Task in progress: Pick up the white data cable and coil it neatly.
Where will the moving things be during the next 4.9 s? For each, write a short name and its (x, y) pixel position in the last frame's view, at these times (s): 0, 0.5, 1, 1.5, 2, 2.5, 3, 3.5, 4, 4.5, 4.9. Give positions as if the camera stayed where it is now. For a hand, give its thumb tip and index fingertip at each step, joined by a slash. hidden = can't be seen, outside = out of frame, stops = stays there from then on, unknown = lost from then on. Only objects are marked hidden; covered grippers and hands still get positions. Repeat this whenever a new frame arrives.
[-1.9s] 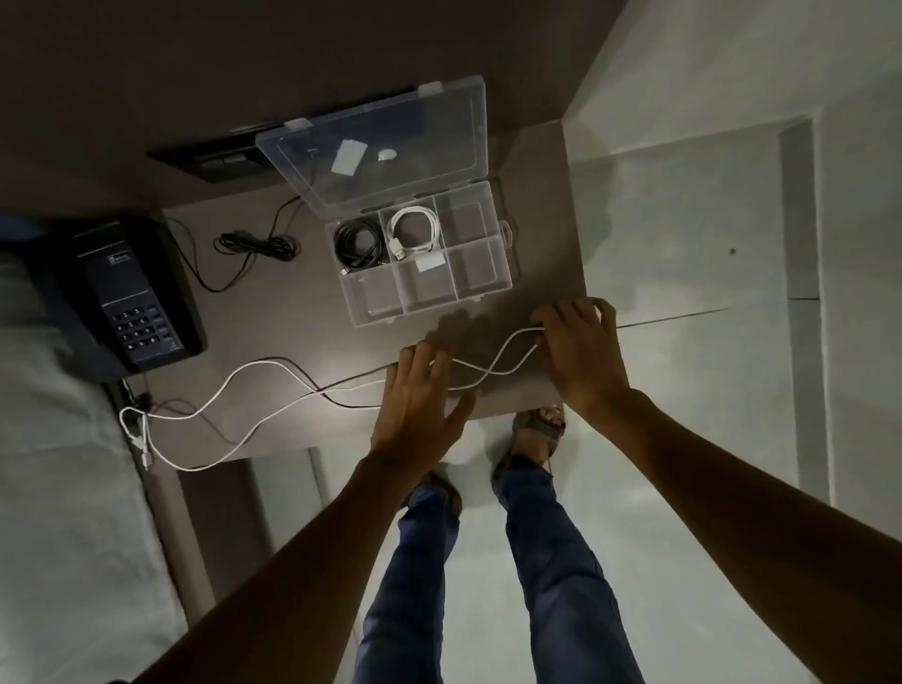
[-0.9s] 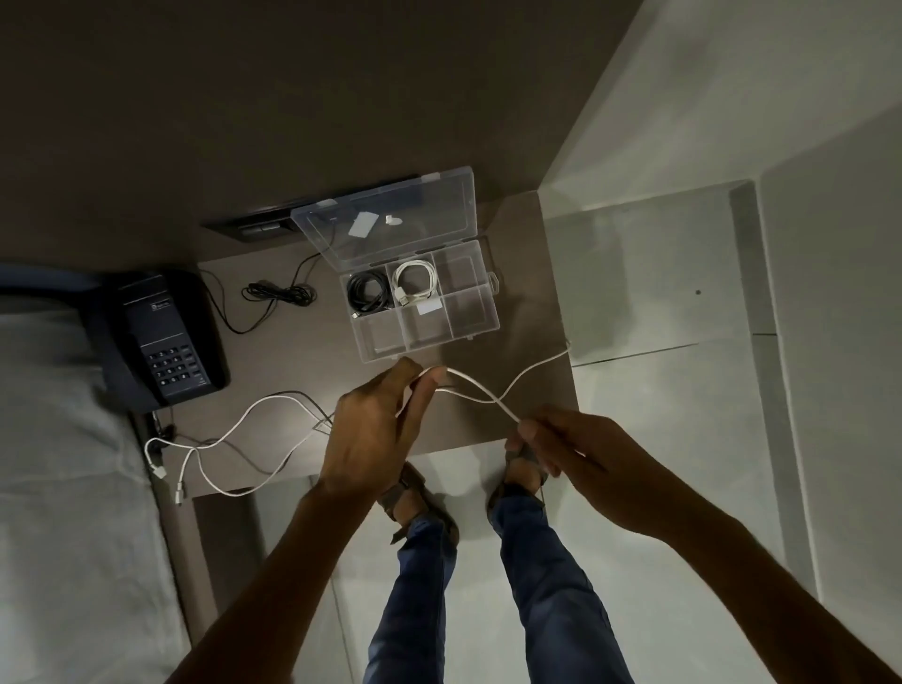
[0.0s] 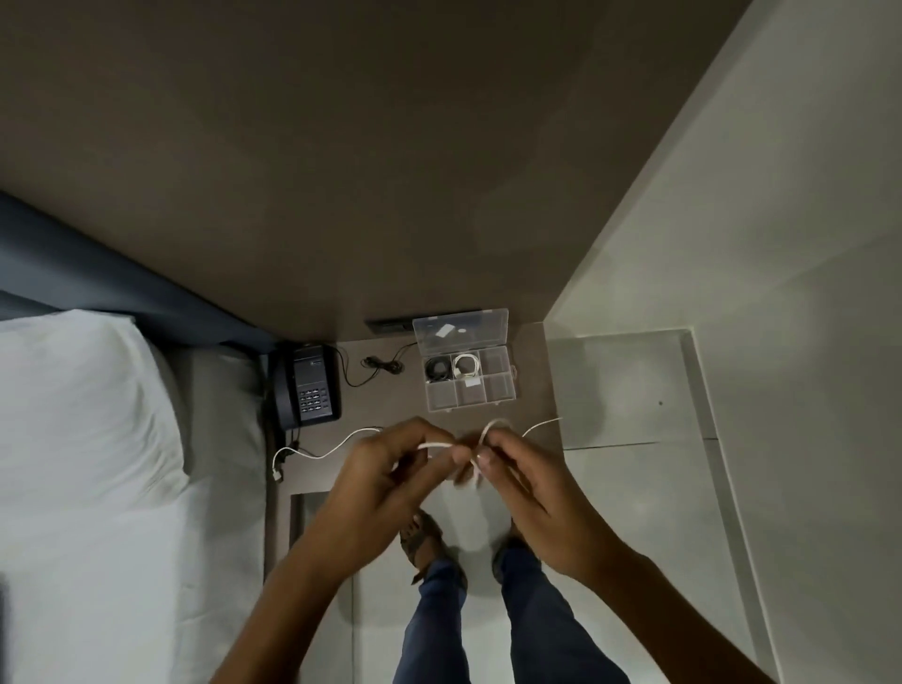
white data cable: (472, 446) (521, 432) (499, 503) (515, 392) (614, 393) (518, 459) (529, 435) (519, 409) (498, 435) (463, 454) (434, 454)
left hand: (460, 456)/(464, 456) (483, 489)/(499, 506) (479, 420)/(465, 459) (490, 430)/(466, 487) (540, 422)/(506, 493) (458, 391)/(475, 399) (515, 432)/(543, 418) (502, 426)/(516, 449) (496, 466)/(508, 470) (439, 460)/(457, 478) (398, 458)/(395, 436)
right hand: (487, 454)/(465, 458) (557, 407)/(511, 375) (523, 497)/(465, 525) (499, 432)/(473, 407) (650, 343)/(598, 317) (542, 472)/(493, 499) (567, 407)/(561, 441) (561, 398)/(533, 434) (538, 420)/(498, 440) (505, 447)/(476, 453) (479, 451)/(446, 458)

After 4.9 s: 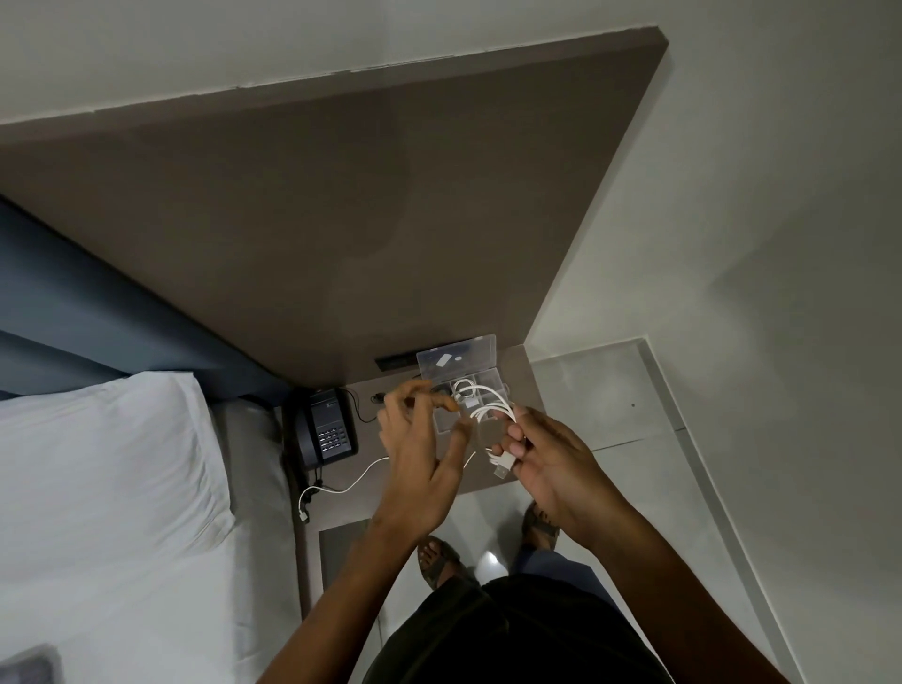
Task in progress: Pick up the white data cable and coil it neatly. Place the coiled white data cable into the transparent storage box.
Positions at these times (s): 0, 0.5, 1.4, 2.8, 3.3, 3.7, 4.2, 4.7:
white data cable: (490, 412) (468, 439) (458, 462) (544, 383) (502, 381) (491, 372) stops
left hand: (466, 419)/(460, 406) (435, 436)/(468, 429) (445, 454)/(461, 443) (528, 398)/(529, 404) (489, 392)/(490, 390) (481, 379)/(478, 381) stops
right hand: (516, 412)/(496, 417) (497, 425)/(478, 426) (485, 435)/(464, 433) (543, 384)/(532, 392) (509, 386)/(503, 379) (499, 372)/(500, 375) (496, 378)/(500, 377) (493, 375)/(494, 374)

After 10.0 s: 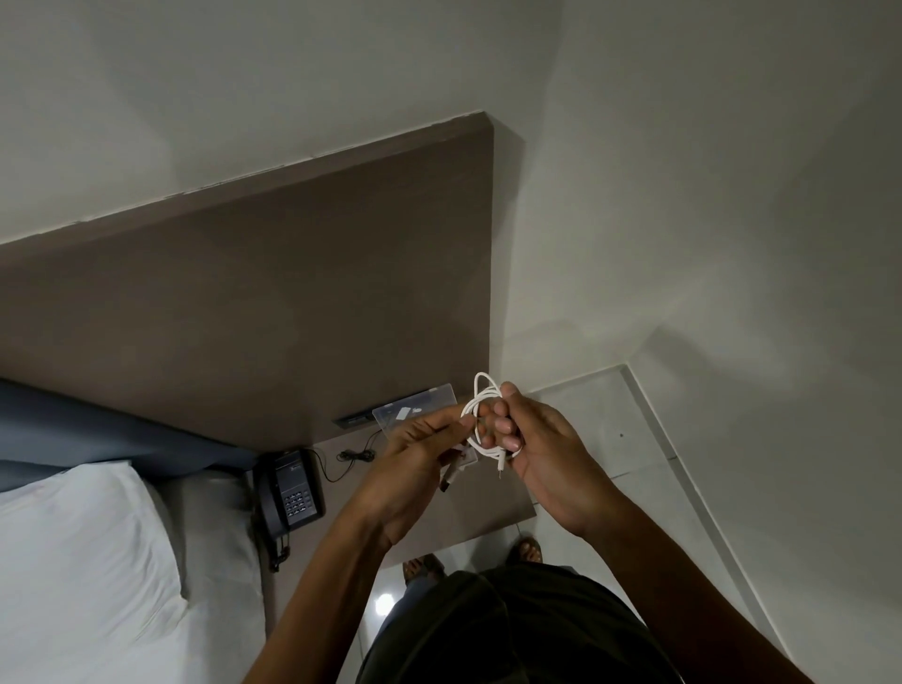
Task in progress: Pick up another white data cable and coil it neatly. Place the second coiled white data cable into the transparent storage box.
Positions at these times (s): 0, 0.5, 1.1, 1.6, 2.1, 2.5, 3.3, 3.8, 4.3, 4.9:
white data cable: (485, 420) (484, 425) (478, 435) (468, 431) (470, 432) (460, 426) (463, 436) (464, 442) (461, 451) (461, 455)
left hand: (466, 417)/(490, 417) (475, 420)/(475, 414) (466, 431)/(472, 430) (468, 445)/(456, 421) (454, 438)/(468, 419) (449, 438)/(455, 420) (455, 443)/(454, 438) (456, 441)/(456, 439) (452, 454)/(451, 449) (459, 464)/(460, 456)
right hand: (508, 387)/(487, 418) (505, 391)/(487, 431) (495, 401)/(481, 441) (486, 404)/(467, 425) (489, 404)/(476, 440) (478, 411)/(472, 413) (476, 433)/(474, 433) (474, 436)/(475, 437) (468, 441)/(471, 445) (468, 453)/(470, 449)

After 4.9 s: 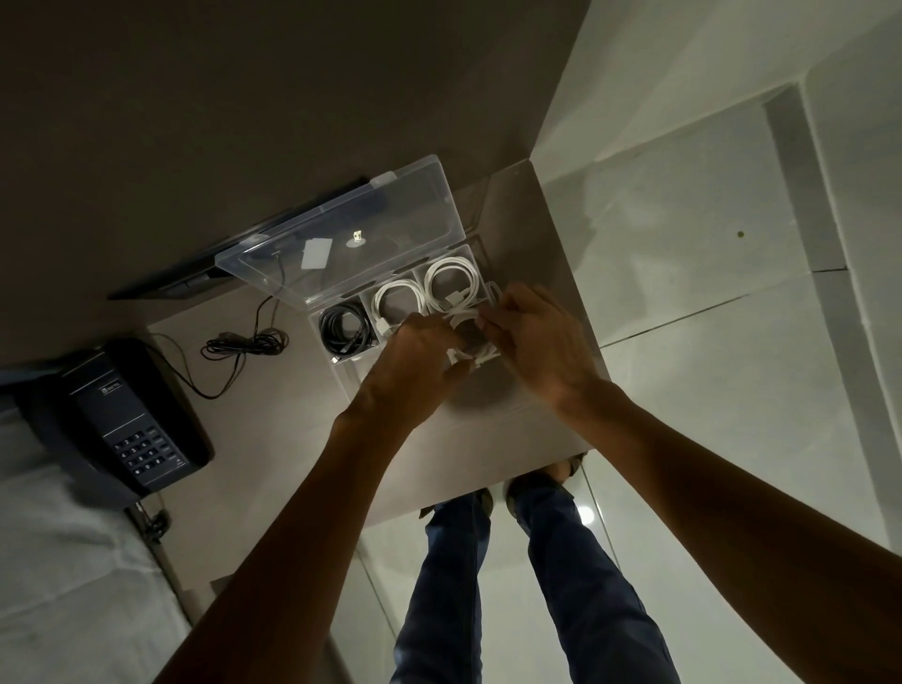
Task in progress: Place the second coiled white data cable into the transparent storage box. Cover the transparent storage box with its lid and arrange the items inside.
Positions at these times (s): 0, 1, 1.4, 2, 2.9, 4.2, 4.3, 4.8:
white data cable: (472, 338) (476, 332) (475, 328) (453, 338) stops
left hand: (468, 357)/(467, 336) (453, 339)/(443, 311) (461, 343)/(445, 313) (364, 316)/(307, 273) (370, 399)/(369, 354) (394, 403)/(380, 346) stops
right hand: (485, 329)/(491, 317) (491, 315)/(488, 304) (488, 331)/(496, 303) (418, 246)/(429, 169) (483, 352)/(469, 323) (484, 349)/(466, 322) (481, 349)/(467, 323) (479, 375)/(471, 341)

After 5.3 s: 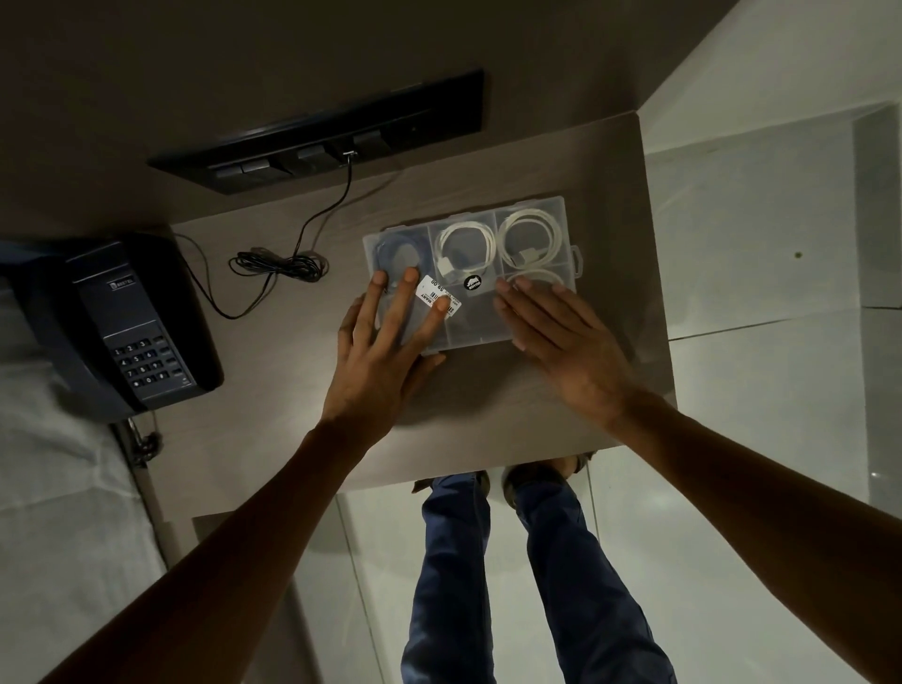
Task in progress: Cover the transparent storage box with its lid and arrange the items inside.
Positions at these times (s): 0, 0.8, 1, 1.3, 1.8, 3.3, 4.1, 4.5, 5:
transparent storage box with hinged lid: (472, 275) (476, 267) (476, 263) (474, 261) (473, 261) (478, 259) (483, 261) (489, 266) (490, 263)
left hand: (437, 355)/(433, 297) (443, 354)/(438, 293) (442, 352)/(424, 289) (442, 350)/(426, 289) (442, 349)/(424, 286) (442, 349)/(432, 287) (448, 342)/(441, 297) (447, 344)/(447, 289) (445, 337)/(445, 291)
right hand: (531, 332)/(508, 295) (530, 324)/(548, 272) (534, 322)/(562, 259) (534, 316)/(564, 263) (533, 308)/(553, 272) (552, 315)/(553, 272) (560, 315)/(557, 280) (561, 330)/(559, 289) (563, 321)/(547, 279)

